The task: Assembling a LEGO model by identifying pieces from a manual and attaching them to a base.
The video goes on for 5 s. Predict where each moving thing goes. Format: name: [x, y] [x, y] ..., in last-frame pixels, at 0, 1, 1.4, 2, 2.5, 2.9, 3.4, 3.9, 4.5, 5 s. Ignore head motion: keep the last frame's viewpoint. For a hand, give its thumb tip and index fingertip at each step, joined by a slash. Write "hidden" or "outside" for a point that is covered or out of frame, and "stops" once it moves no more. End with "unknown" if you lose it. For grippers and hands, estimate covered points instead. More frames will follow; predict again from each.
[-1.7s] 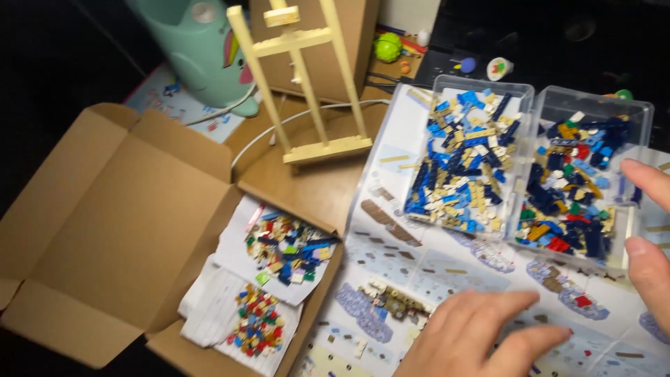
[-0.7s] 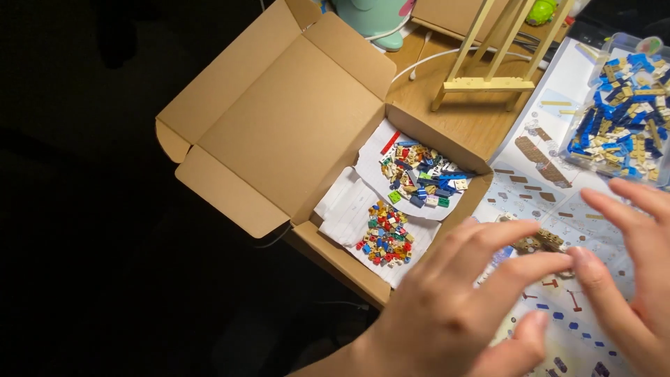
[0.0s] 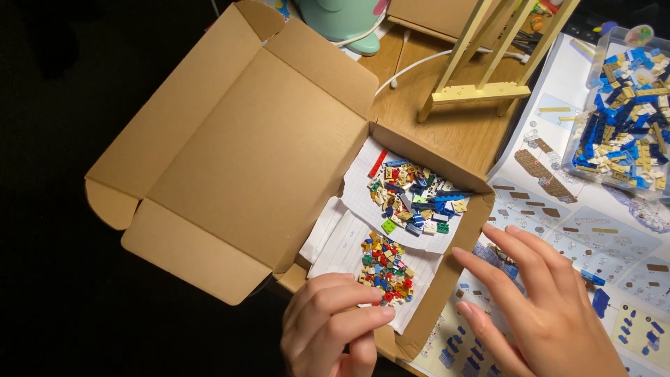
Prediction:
left hand: [364, 324]/[387, 309] [351, 321]/[385, 317] [349, 311]/[385, 315] [358, 337]/[395, 336] outside/[622, 352] [649, 256]/[648, 231] [627, 205]/[610, 195] [650, 189]/[626, 200] [645, 200]/[668, 197] [643, 207]/[657, 198]
right hand: [465, 306]/[459, 257] [419, 268]/[418, 219] [423, 269]/[425, 221] [526, 317]/[531, 255] outside outside outside outside outside outside

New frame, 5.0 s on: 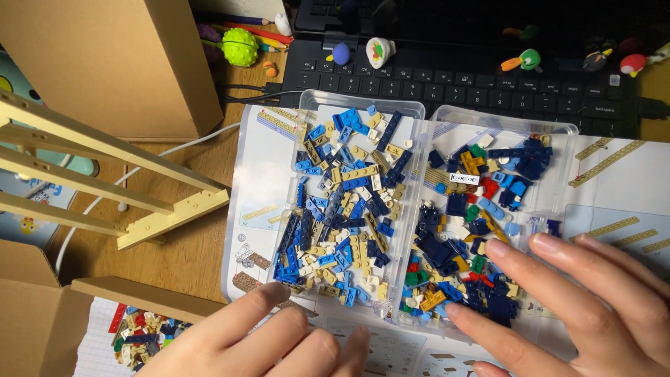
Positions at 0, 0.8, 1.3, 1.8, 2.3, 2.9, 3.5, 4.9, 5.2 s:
left hand: [347, 338]/[355, 326] [343, 340]/[344, 334] [342, 337]/[345, 331] [342, 332]/[355, 315] [339, 322]/[357, 305] [315, 307]/[320, 301] [294, 304]/[278, 314] outside outside
right hand: [462, 350]/[464, 268] [484, 343]/[455, 290] [523, 352]/[490, 287] [504, 345]/[474, 282] [509, 345]/[481, 279] [505, 349]/[497, 288] [520, 367]/[516, 301] unknown

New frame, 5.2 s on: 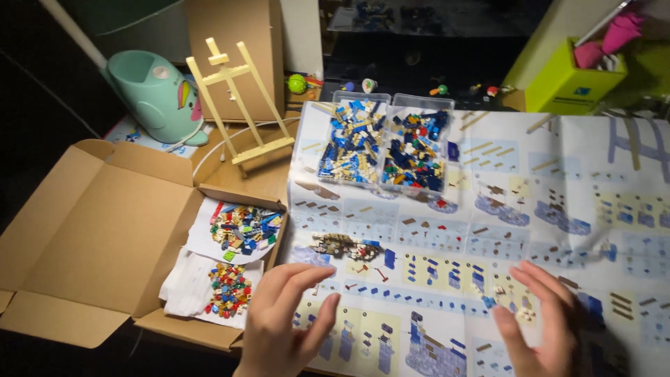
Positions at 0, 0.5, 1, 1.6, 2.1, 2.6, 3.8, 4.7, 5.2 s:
left hand: [333, 296]/[329, 272] [449, 299]/[453, 255] [423, 276]/[431, 254] [423, 275]/[432, 260] [416, 272]/[426, 259] [415, 281]/[421, 263] [439, 333]/[435, 255] [441, 309]/[437, 250] [453, 316]/[444, 249]
right hand: [502, 308]/[517, 272] [438, 296]/[451, 260] [440, 302]/[455, 270] [443, 307]/[456, 272] [437, 306]/[454, 272] [444, 303]/[448, 272] [506, 313]/[492, 260] [493, 311]/[490, 256] [498, 326]/[474, 258]

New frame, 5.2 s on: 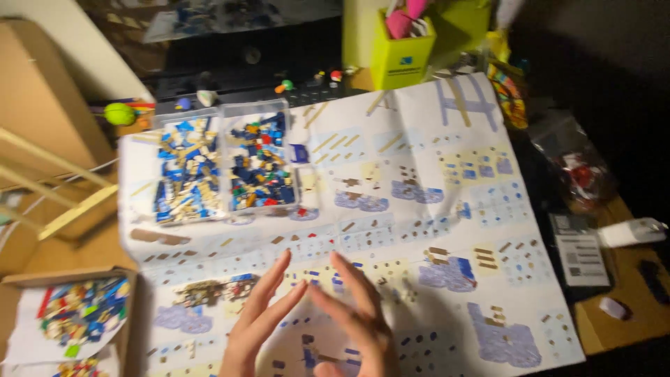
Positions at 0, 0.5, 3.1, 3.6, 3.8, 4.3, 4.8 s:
left hand: [287, 365]/[294, 272] outside/[258, 274] outside/[262, 315] outside/[299, 310] outside/[271, 321] outside outside
right hand: [322, 367]/[315, 278] [300, 347]/[303, 268] unknown

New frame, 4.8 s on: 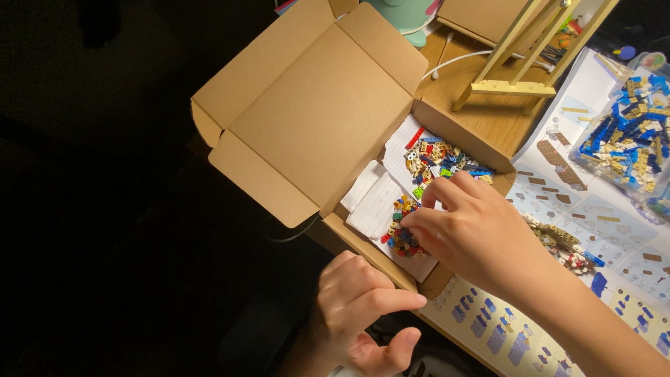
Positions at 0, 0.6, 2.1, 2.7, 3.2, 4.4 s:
left hand: [414, 326]/[421, 300] [421, 308]/[423, 287] outside outside outside outside
right hand: [414, 228]/[408, 229] [409, 230]/[413, 227] outside outside outside outside

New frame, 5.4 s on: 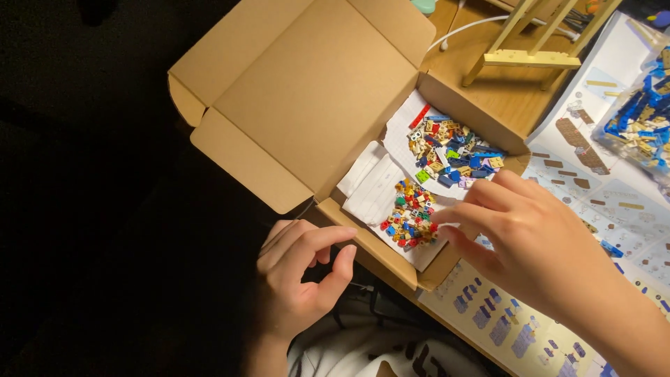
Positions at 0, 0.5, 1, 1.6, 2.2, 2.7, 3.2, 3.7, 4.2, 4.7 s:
left hand: [347, 242]/[353, 233] [364, 236]/[368, 232] [370, 236]/[376, 232] [372, 235]/[377, 231] [492, 265]/[505, 258] outside outside outside outside outside
right hand: [444, 232]/[435, 223] [423, 250]/[415, 245] [393, 229]/[404, 229] [391, 231]/[402, 227] outside outside outside outside outside outside

